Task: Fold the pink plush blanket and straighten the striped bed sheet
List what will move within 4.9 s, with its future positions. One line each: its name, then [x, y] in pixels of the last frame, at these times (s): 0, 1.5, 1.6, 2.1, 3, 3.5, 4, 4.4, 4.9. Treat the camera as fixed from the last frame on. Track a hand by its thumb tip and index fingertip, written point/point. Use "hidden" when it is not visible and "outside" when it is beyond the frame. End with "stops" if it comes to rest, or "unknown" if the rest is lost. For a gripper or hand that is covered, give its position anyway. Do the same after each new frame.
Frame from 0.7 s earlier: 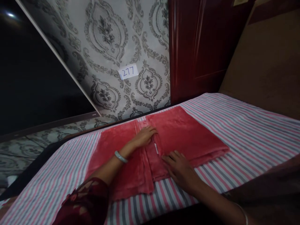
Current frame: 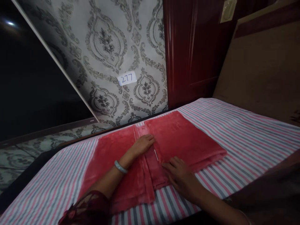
left hand: [153, 142]/[156, 142] [163, 132]/[158, 124] [163, 132]/[158, 123] [161, 131]/[155, 124] [153, 126]/[149, 117] [162, 131]/[154, 124] unknown
right hand: [169, 172]/[162, 168] [168, 139]/[165, 131] [168, 129]/[165, 123] [169, 123]/[169, 118] [168, 123]/[168, 118] [169, 121]/[168, 117] [184, 132]/[183, 125] [185, 133]/[183, 125] [191, 134]/[187, 129]

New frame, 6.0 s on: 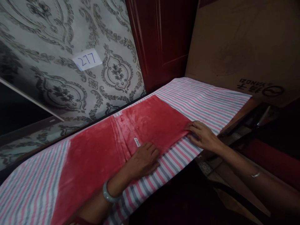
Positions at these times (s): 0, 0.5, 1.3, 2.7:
left hand: [159, 159]/[158, 156] [154, 153]/[155, 153] [142, 144]/[142, 144] [140, 118]/[136, 111]
right hand: [188, 134]/[182, 130] [165, 145]/[160, 143] [154, 159]/[151, 155] [145, 178]/[134, 161]

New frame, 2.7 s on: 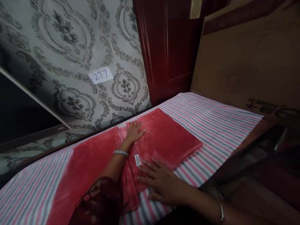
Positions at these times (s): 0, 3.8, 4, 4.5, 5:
pink plush blanket: [131, 156] [101, 180] [100, 180] [99, 178] [88, 180]
left hand: [144, 130]/[141, 123] [71, 168]/[66, 169] [69, 170]/[65, 176] [66, 164]/[66, 154] [82, 145]/[91, 114]
right hand: [146, 202]/[136, 180] [125, 154]/[127, 149] [125, 154]/[127, 150] [128, 148]/[128, 143] [111, 115]/[99, 109]

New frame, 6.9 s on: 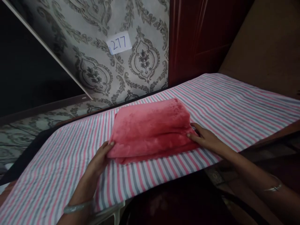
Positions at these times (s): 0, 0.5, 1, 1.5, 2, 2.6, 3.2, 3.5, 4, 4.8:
pink plush blanket: [151, 129] [162, 135] [138, 79] [143, 126] [146, 124] [145, 126] [150, 126] [150, 125] [147, 127] [147, 126]
left hand: [118, 142]/[116, 141] [107, 145]/[106, 134] unknown
right hand: [186, 134]/[186, 124] [215, 126]/[210, 99] [205, 41]/[197, 32] [176, 129]/[171, 124] [182, 133]/[179, 122] [172, 137]/[164, 125] [128, 138]/[119, 133] [127, 131]/[125, 130] [126, 123]/[127, 120] [123, 133]/[124, 129]

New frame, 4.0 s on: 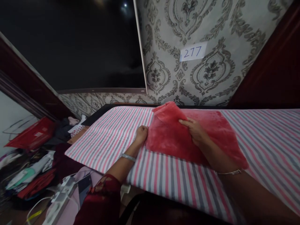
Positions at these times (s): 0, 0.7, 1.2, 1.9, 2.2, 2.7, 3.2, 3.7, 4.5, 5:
pink plush blanket: [193, 134] [194, 133] [193, 134] [188, 130] [188, 130] [186, 129] [189, 134] [187, 137] [186, 141] [188, 141]
left hand: [150, 126]/[149, 130] [159, 117]/[159, 116] [153, 135]/[152, 132] [164, 144]/[165, 128] [157, 145]/[163, 131] [149, 140]/[160, 132] [149, 150]/[157, 143] [181, 106]/[177, 100] [156, 109]/[157, 110] [159, 111]/[159, 109]
right hand: [178, 121]/[176, 119] [174, 128]/[171, 125] [164, 147]/[157, 138] [237, 154]/[234, 151] [241, 156]/[238, 155] [233, 162]/[222, 144] [244, 174]/[234, 159] [199, 106]/[200, 104] [201, 114]/[201, 114] [219, 114]/[214, 115]

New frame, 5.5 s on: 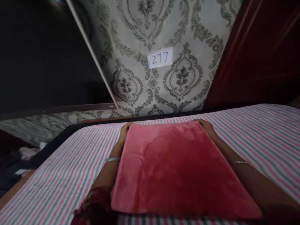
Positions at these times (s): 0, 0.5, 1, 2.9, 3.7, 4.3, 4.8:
pink plush blanket: [172, 164] [169, 162] [168, 160] stops
left hand: [135, 128]/[135, 127] [134, 127]/[130, 128] [134, 135]/[136, 131] [138, 128]/[135, 129] [137, 130]/[133, 130] [138, 132]/[136, 131] [138, 129]/[134, 128]
right hand: [194, 125]/[190, 125] [200, 124]/[198, 123] [198, 125]/[196, 126] [192, 125]/[191, 126] [196, 125]/[198, 128] [197, 122]/[202, 127] [194, 125]/[194, 127]

